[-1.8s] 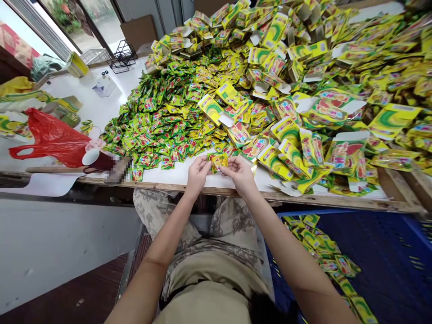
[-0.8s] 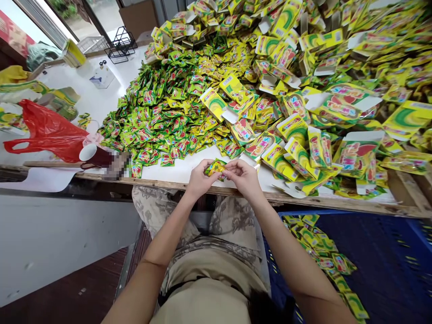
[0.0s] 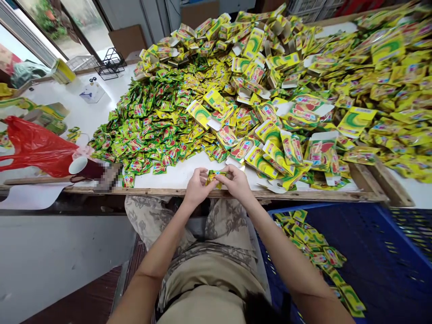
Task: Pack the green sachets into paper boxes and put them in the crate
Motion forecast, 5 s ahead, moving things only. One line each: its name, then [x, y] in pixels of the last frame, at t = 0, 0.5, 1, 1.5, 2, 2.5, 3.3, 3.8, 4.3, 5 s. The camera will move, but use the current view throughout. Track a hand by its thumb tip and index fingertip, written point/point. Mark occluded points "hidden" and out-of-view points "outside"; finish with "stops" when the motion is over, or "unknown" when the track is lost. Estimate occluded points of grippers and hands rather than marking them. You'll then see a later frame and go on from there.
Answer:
yellow-green paper box: [243, 148] [243, 148] [222, 151] [212, 171] [210, 175] stops
bunch of yellow and green sachets: [217, 178] [236, 179] [238, 171] [235, 163] [230, 154] [214, 163] [210, 161] [211, 156] [216, 157] [211, 162]
left hand: [217, 181]/[210, 175] [224, 175]/[223, 161] [208, 153]/[212, 150] [211, 166]/[205, 152] [211, 173]/[210, 165] [212, 175]/[212, 168] [211, 177]/[211, 170] stops
right hand: [214, 175]/[220, 175] [230, 177]/[231, 175] [236, 175]/[234, 169] [210, 175]/[212, 171] [223, 154]/[224, 149] [216, 164]/[214, 164] [213, 161]/[209, 162] [213, 155]/[211, 153] [222, 155]/[220, 152] [212, 164]/[214, 164]

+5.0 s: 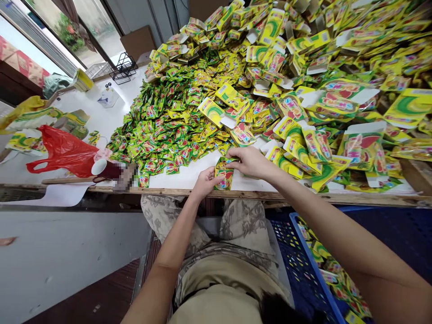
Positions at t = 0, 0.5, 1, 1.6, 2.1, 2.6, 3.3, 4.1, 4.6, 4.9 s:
bunch of yellow and green sachets: [225, 161] [226, 165] [222, 168] [224, 173] hidden hidden hidden hidden hidden hidden
left hand: [226, 178]/[226, 171] [228, 179]/[227, 174] [229, 179]/[226, 174] [231, 182]/[225, 177] [232, 183]/[225, 176] [232, 183]/[225, 177] [233, 183]/[227, 174] [233, 178]/[228, 168] [223, 163]/[232, 168] [226, 165]/[225, 166]
right hand: [226, 164]/[228, 163] [225, 167]/[229, 166] [225, 166]/[226, 167] [229, 169]/[224, 172] [232, 167]/[227, 169] [231, 169]/[232, 176] [235, 166]/[230, 166] [232, 164]/[233, 156] [227, 168]/[232, 165] [224, 164]/[230, 162]

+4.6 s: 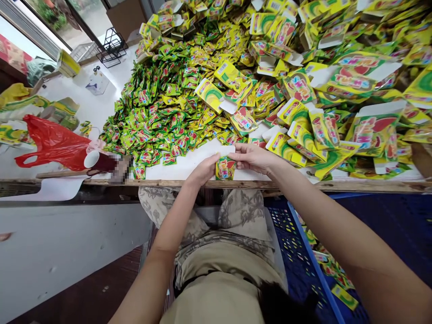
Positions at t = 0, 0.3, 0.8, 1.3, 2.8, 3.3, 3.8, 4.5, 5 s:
left hand: [221, 153]/[231, 157] [224, 154]/[224, 155] [226, 158]/[221, 155] [222, 158]/[221, 155] [224, 159]/[220, 158] [223, 159]/[219, 156] [221, 159]/[220, 157] [220, 161]/[218, 159] [221, 164]/[217, 163]
right hand: [225, 157]/[231, 154] [223, 154]/[229, 151] [225, 159]/[227, 157] [231, 158]/[230, 155] [227, 160]/[228, 158] [222, 158]/[224, 157] [222, 158]/[225, 159] [224, 160]/[226, 161] [224, 164]/[226, 164]

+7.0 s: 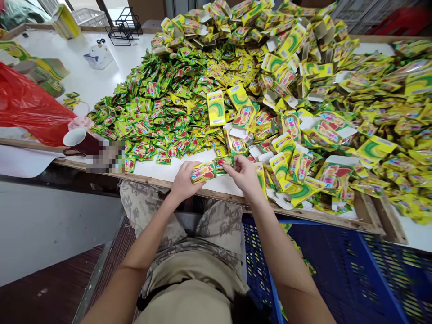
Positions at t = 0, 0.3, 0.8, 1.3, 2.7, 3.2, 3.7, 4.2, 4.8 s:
yellow-green paper box: [203, 172] [202, 174] [202, 174] [193, 173] [201, 177] [201, 174] [202, 179] stops
bunch of green sachets: [223, 164] [221, 169] [217, 170] hidden hidden hidden hidden hidden hidden
yellow sachet: hidden hidden [222, 155] [222, 154] [220, 176] [217, 167] [219, 174] hidden hidden
left hand: [204, 181]/[202, 164] [204, 184]/[203, 166] [197, 169]/[194, 160] [193, 167]/[190, 164] [198, 170]/[195, 168] [196, 169]/[193, 168] [201, 172]/[198, 171] stops
right hand: [225, 165]/[228, 166] [219, 171]/[232, 173] [214, 173]/[216, 172] [229, 158]/[226, 149] [221, 172]/[223, 170] [221, 169]/[229, 168] [216, 178]/[221, 172] [215, 173]/[215, 171] [211, 178]/[214, 175]

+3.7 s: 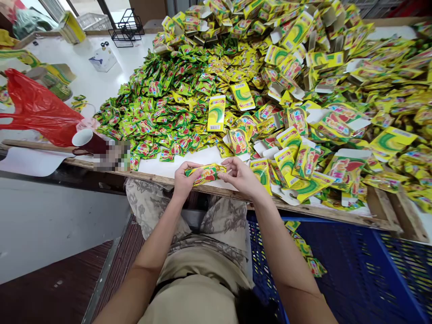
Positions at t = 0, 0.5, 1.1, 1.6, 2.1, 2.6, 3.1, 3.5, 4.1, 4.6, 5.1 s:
yellow-green paper box: [203, 174] [203, 173] [202, 173] [209, 170] [207, 173] [207, 172] [206, 174] [205, 169] [215, 173] stops
left hand: [202, 169]/[200, 168] [202, 168]/[200, 167] [202, 169]/[200, 167] [210, 173]/[201, 162] [212, 178]/[203, 166] [212, 177]/[204, 166] [211, 178]/[203, 167] [210, 170]/[199, 163] [223, 179]/[218, 169] [213, 158]/[222, 166] [218, 164]/[216, 162]
right hand: [218, 174]/[223, 167] [216, 169]/[217, 167] [213, 174]/[216, 171] [223, 166]/[226, 167] [220, 176]/[222, 175] [227, 169]/[231, 171] [221, 175]/[219, 176] [220, 171]/[217, 167] [223, 170]/[213, 169] [220, 164]/[221, 159] [220, 168]/[220, 166]

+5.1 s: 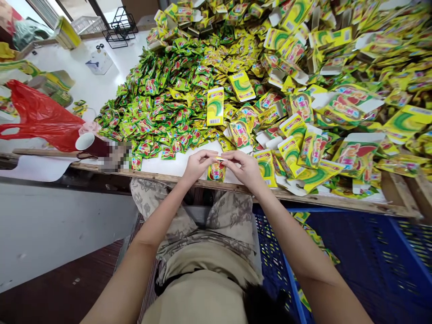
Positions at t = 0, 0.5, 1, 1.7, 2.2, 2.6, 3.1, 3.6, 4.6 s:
yellow-green sachet: hidden hidden hidden hidden hidden hidden hidden [185, 153] [204, 153]
yellow sachet: hidden hidden hidden hidden hidden hidden [227, 144] [226, 142] [218, 153]
left hand: [219, 159]/[217, 157] [221, 155]/[217, 157] [218, 166]/[219, 166] [223, 164]/[222, 162] [222, 165]/[221, 164] [226, 168]/[224, 165] [191, 145]/[184, 133] [185, 152]/[182, 153] [213, 153]/[203, 149]
right hand: [222, 163]/[222, 160] [222, 158]/[224, 158] [224, 169]/[223, 166] [227, 163]/[226, 165] [225, 166]/[223, 167] [223, 166]/[223, 167] [270, 186]/[266, 180] [233, 146]/[229, 144] [221, 152]/[229, 153]

